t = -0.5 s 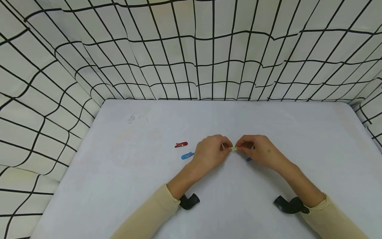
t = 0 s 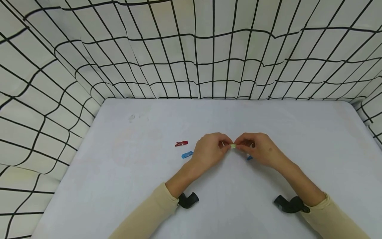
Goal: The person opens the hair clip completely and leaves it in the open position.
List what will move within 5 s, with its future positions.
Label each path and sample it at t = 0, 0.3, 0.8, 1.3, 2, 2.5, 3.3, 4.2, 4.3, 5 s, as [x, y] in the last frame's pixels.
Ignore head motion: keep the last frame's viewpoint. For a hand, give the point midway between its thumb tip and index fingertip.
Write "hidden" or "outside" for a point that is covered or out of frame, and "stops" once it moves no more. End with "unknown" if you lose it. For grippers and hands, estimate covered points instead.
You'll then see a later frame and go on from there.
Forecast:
right hand: [229, 147] [229, 147] [229, 143] [227, 140] stops

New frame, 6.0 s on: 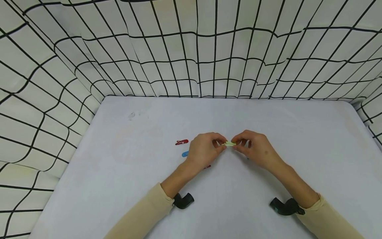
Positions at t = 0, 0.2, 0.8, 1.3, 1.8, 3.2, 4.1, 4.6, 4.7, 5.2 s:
light green hair clip: [230, 144] [230, 145] [230, 149] [230, 152] [230, 153] [232, 153] hidden hidden hidden hidden
left hand: [219, 145] [218, 146] [217, 150] [217, 153] [217, 154] [233, 153] [239, 161] stops
right hand: [226, 145] [226, 147] [225, 151] [225, 154] [225, 154] [239, 148] [248, 152] [247, 155] [247, 156] [246, 158]

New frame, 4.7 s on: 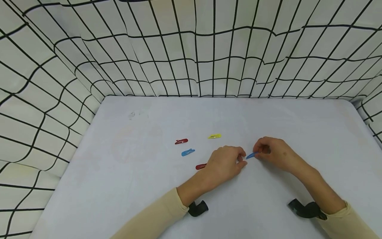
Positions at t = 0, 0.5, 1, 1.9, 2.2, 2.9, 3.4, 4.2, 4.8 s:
blue hair clip: [252, 155] [249, 158] [247, 157] [247, 152] [248, 148] [248, 144] stops
left hand: [237, 160] [237, 160] [236, 158] [234, 151] [234, 149] stops
right hand: [246, 155] [245, 157] [244, 157] [243, 151] [244, 147] [244, 143] stops

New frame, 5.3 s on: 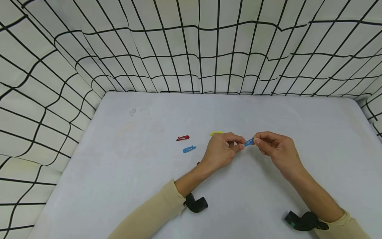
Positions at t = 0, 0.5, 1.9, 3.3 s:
blue hair clip: [249, 142] [250, 142] [252, 139] [250, 157]
left hand: [237, 146] [237, 145] [239, 144] [237, 157]
right hand: [246, 140] [245, 139] [246, 138] [244, 158]

